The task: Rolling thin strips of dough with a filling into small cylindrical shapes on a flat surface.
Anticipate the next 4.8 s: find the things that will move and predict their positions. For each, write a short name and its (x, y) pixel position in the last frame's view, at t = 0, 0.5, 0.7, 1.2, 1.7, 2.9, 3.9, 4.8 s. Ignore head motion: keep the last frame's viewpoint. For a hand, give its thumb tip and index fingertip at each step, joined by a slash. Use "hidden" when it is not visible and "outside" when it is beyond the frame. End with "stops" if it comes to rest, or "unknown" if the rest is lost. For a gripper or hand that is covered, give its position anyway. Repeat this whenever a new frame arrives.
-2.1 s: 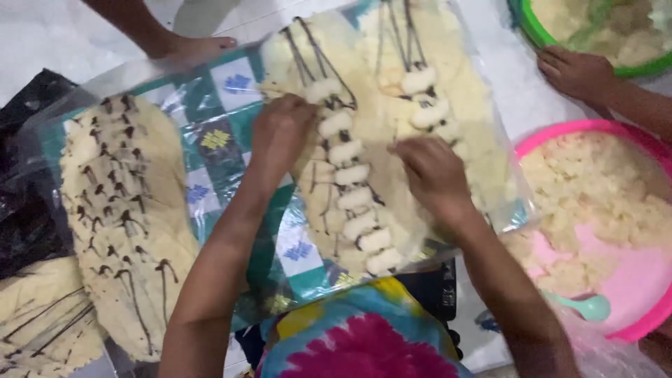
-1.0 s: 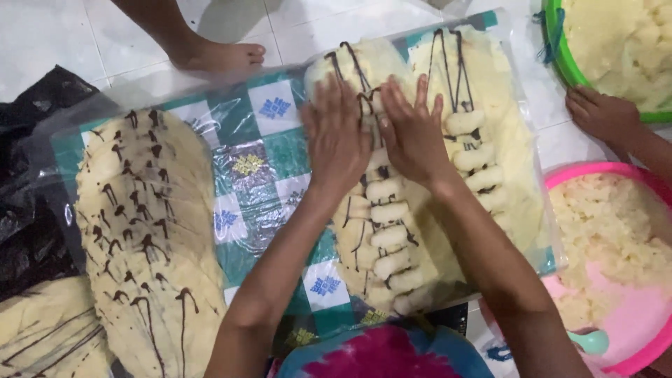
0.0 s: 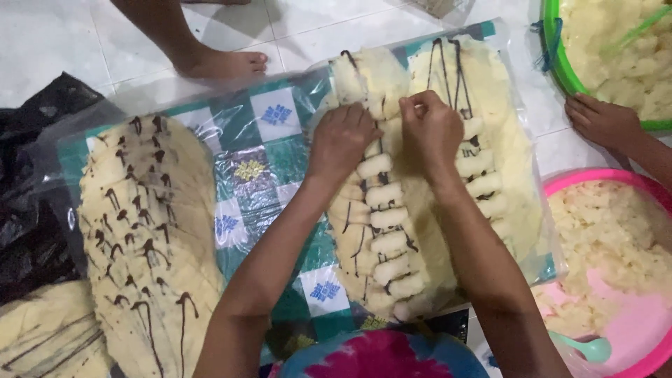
chocolate-striped filled dough roll: (382, 108) (367, 112) (367, 116) (367, 107) (360, 65) (272, 253) (271, 237) (271, 237)
left hand: (380, 130)/(365, 115) (363, 125)/(369, 108) (360, 120)/(366, 112) (363, 127)/(364, 108) (354, 98)/(352, 46) (285, 256)/(266, 220) (366, 197)/(363, 199) (359, 170)/(355, 167)
right hand: (404, 106)/(411, 107) (375, 113)/(371, 109) (374, 63)/(374, 54) (382, 51)/(378, 49) (366, 72)/(366, 62) (301, 244)/(287, 231) (406, 189)/(400, 184) (388, 177)/(394, 164)

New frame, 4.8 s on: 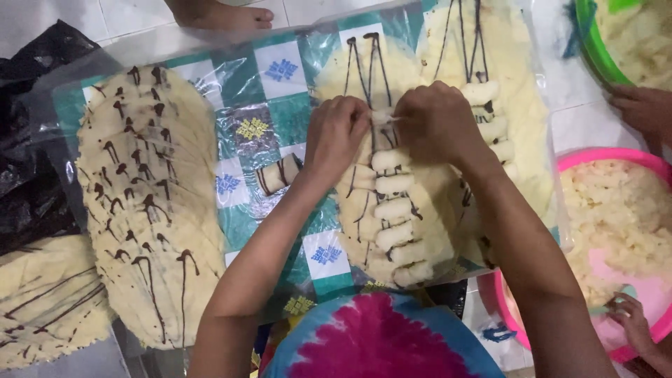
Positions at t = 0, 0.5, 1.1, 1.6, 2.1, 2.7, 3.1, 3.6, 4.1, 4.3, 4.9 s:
chocolate-striped filled dough roll: (382, 117) (379, 84) (378, 92) (382, 104) (384, 99) (377, 98) (365, 71) (365, 44) (341, 12) (287, 69) (281, 89)
chocolate-striped filled dough roll: (391, 160) (391, 160) (391, 160) (391, 160) (391, 160) (391, 160) (391, 160) (391, 160) (391, 160) (391, 160) (393, 133)
left hand: (367, 117)/(363, 114) (382, 123)/(377, 86) (336, 106)/(332, 132) (386, 118)/(379, 103) (380, 110)/(384, 99) (372, 121)/(376, 95) (367, 94)/(343, 22) (356, 60)/outside (344, 26)/(342, 7) (310, 106)/(307, 83) (381, 142)/(378, 142)
right hand: (395, 129)/(402, 116) (386, 115)/(386, 80) (416, 85)/(443, 106) (404, 106)/(409, 105) (398, 56)/(401, 39) (389, 45)/(388, 44) (380, 71)/(377, 59) (377, 53)/(377, 26) (433, 115)/(426, 110) (430, 173)/(419, 164) (409, 154)/(409, 137)

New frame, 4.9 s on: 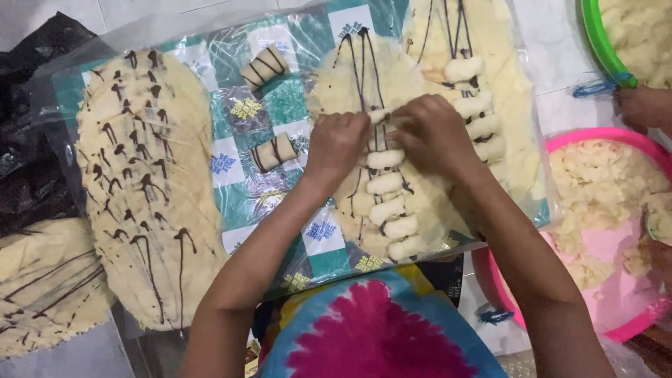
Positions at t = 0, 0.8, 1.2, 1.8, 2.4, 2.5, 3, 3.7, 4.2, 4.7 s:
chocolate-striped filled dough roll: (379, 116) (375, 99) (374, 106) (379, 107) (381, 100) (383, 102) (376, 100) (370, 54) (373, 36) (304, 54)
left hand: (367, 124)/(364, 124) (381, 131)/(357, 95) (337, 112)/(329, 124) (371, 119)/(375, 101) (372, 123)/(379, 108) (371, 124)/(376, 111) (372, 118)/(374, 101) (363, 67)/(347, 26) (366, 60)/(376, 18) (363, 153)/(356, 157)
right hand: (395, 135)/(394, 119) (393, 125)/(396, 95) (409, 103)/(423, 114) (381, 121)/(388, 115) (381, 52)/(375, 48) (377, 54)/(376, 52) (388, 121)/(381, 109) (383, 67)/(381, 48) (417, 79)/(409, 69) (407, 184)/(403, 176)

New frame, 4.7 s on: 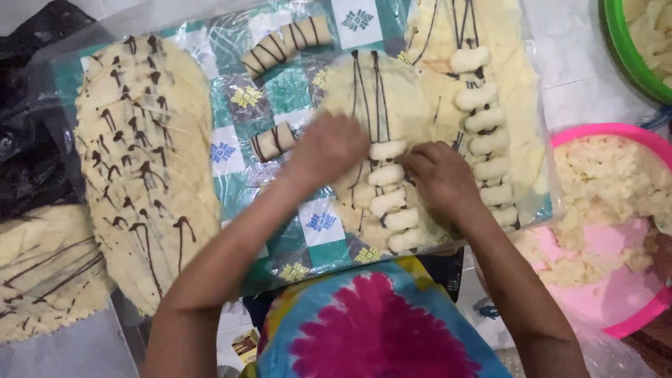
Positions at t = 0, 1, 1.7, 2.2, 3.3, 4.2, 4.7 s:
chocolate-striped filled dough roll: (386, 150) (382, 123) (374, 119) (390, 122) (387, 117) (373, 62) (368, 51)
left hand: (366, 136)/(359, 140) (384, 142)/(379, 105) (336, 123)/(334, 138) (388, 137)/(387, 121) (388, 136)/(389, 117) (354, 88)/(353, 30) (375, 193)/(366, 191)
right hand: (409, 171)/(406, 163) (387, 123)/(386, 102) (414, 119)/(430, 129) (394, 128)/(401, 127) (393, 125)/(395, 91) (383, 68)/(390, 48) (425, 136)/(422, 121)

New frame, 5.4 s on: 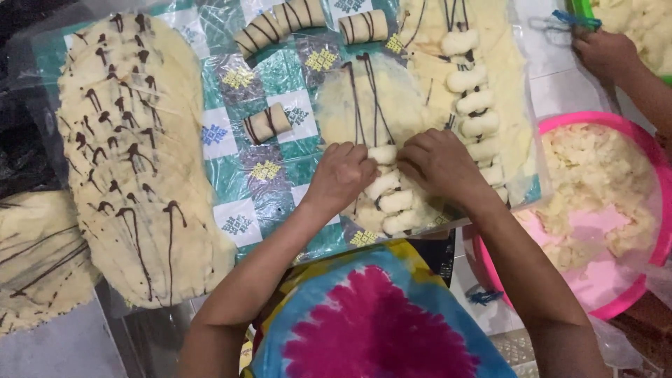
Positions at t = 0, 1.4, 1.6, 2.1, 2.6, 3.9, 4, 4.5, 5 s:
chocolate-striped filled dough roll: (382, 154) (375, 130) (376, 130) (379, 132) (379, 132) (371, 106) (369, 107) (366, 83) (372, 62)
left hand: (378, 160)/(366, 168) (346, 134)/(330, 154) (352, 122)/(339, 132) (375, 143)/(375, 124) (384, 138)/(382, 137) (367, 119)/(374, 65) (367, 119)/(370, 66) (361, 97)/(350, 40) (350, 140)/(355, 112)
right hand: (399, 166)/(405, 157) (415, 131)/(430, 146) (410, 126)/(420, 130) (380, 143)/(387, 137) (373, 79)/(374, 66) (377, 126)/(372, 94) (379, 124)/(374, 97) (366, 83)/(382, 63) (416, 99)/(411, 74)

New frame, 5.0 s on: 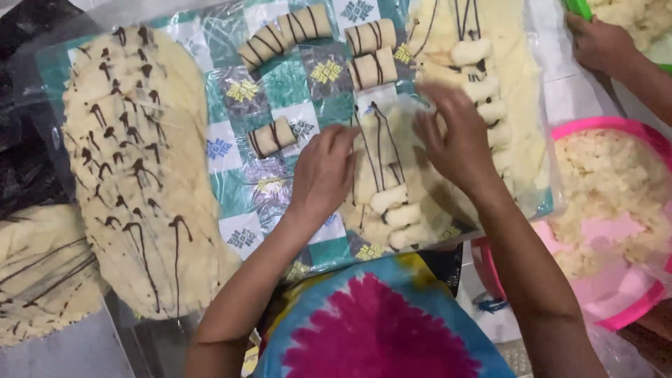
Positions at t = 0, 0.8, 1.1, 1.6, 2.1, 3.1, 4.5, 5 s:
chocolate-striped filled dough roll: (388, 198) (400, 211) (404, 209) (406, 185) (398, 181) (398, 183) (399, 191) (403, 178)
left hand: (354, 154)/(359, 127) (386, 212)/(378, 217) (391, 205)/(387, 204) (403, 180)/(395, 162) (377, 181)/(372, 150) (386, 188)/(372, 158) (383, 192)/(384, 182) (399, 180)/(405, 170)
right hand: (421, 114)/(417, 88) (434, 204)/(423, 196) (417, 203)/(427, 194) (402, 178)/(413, 149) (415, 176)/(420, 152) (410, 179)/(409, 154) (398, 198)/(403, 190) (393, 122)/(389, 112)

